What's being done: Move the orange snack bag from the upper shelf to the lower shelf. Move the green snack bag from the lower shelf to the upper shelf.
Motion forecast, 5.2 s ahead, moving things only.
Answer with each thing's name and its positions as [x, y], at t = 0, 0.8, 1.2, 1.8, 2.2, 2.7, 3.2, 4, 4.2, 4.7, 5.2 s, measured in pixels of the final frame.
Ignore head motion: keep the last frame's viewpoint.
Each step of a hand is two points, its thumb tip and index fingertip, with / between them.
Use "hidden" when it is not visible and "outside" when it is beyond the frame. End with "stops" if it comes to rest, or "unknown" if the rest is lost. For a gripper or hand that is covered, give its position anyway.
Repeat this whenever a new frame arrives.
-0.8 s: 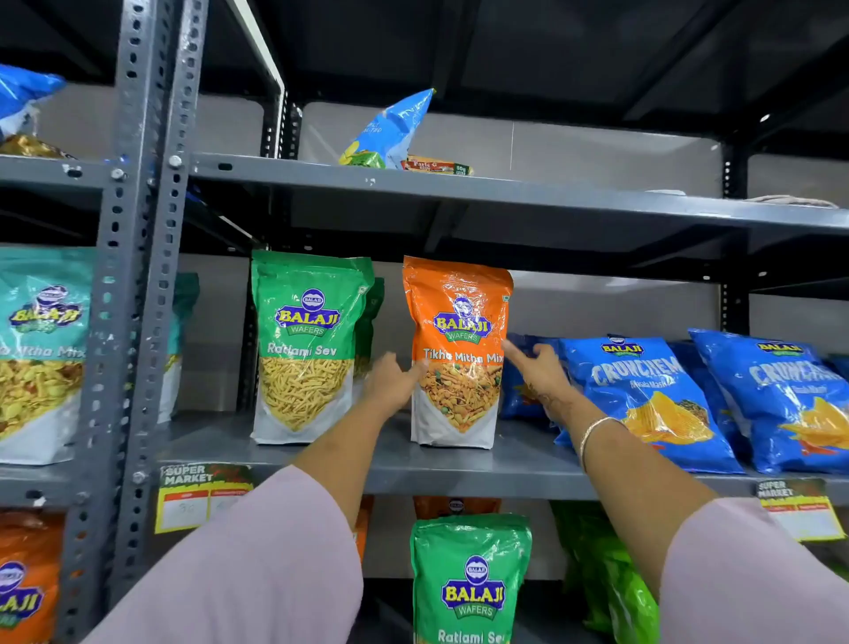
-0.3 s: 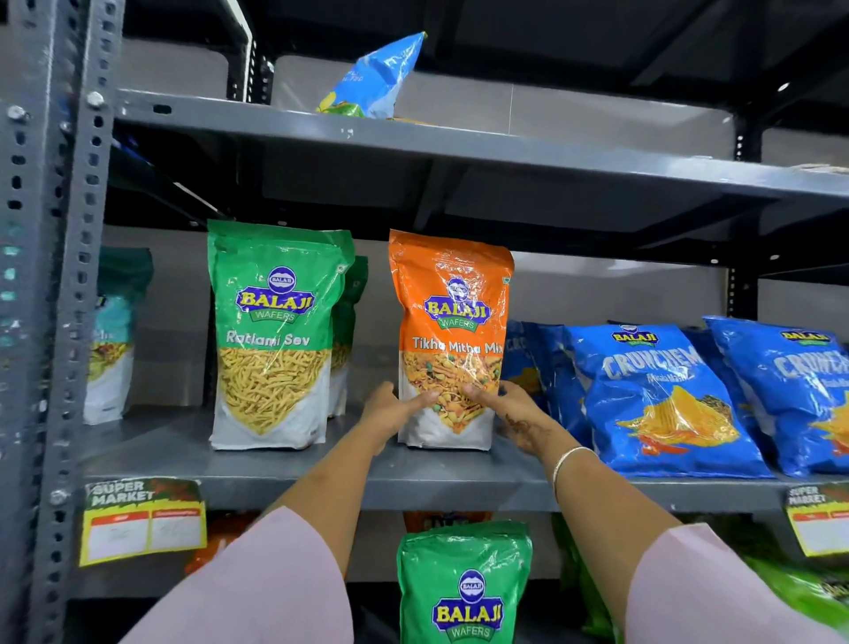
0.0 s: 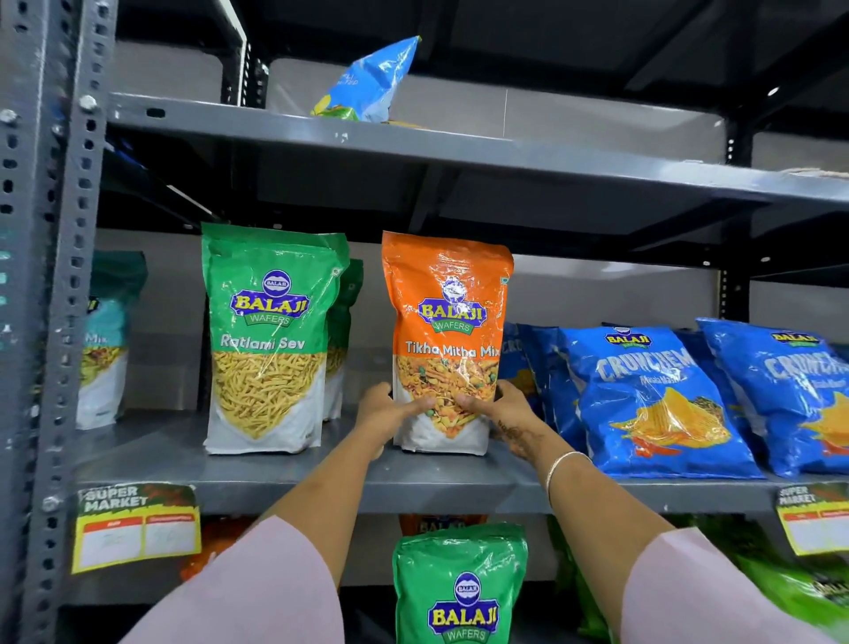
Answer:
orange Tikha Mitha Mix bag: [446, 344] [589, 352] [670, 526] outside [601, 639] stops
green Ratlami Sev bag: [459, 624] [459, 624] [459, 624] [459, 624] [459, 624] [459, 624] [459, 624] outside outside [506, 384] [482, 325]
left hand: [435, 398]/[404, 391] [579, 452]/[524, 428] outside/[590, 595] outside outside outside outside outside outside [493, 519]/[447, 513] [468, 397]/[428, 392]
right hand: [453, 399]/[473, 390] [605, 448]/[614, 415] outside/[689, 577] outside outside outside outside outside outside [522, 506]/[526, 458] [485, 391]/[493, 370]

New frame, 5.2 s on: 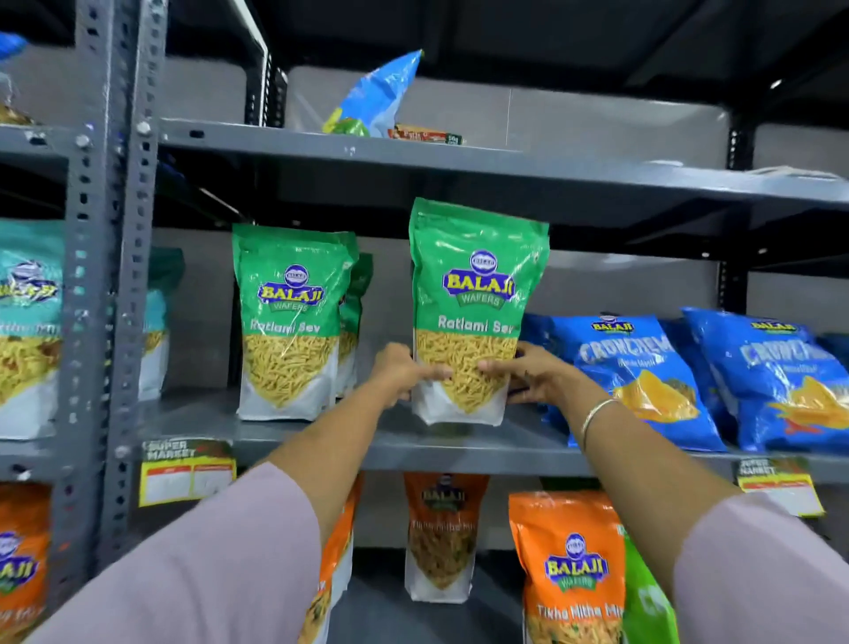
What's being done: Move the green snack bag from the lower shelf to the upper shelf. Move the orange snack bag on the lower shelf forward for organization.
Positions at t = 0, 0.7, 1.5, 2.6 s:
orange Tikha Mitha Mix bag: [572, 584] [572, 584] [572, 584] [467, 568]
green Ratlami Sev bag: [474, 312] [459, 331] [452, 322] [452, 322]
left hand: [458, 374]/[425, 370] [446, 376]/[414, 378] [554, 599]/[496, 546] [458, 611]/[437, 596]
right hand: [473, 369]/[483, 352] [469, 373]/[486, 365] [622, 604]/[644, 614] [484, 603]/[497, 575]

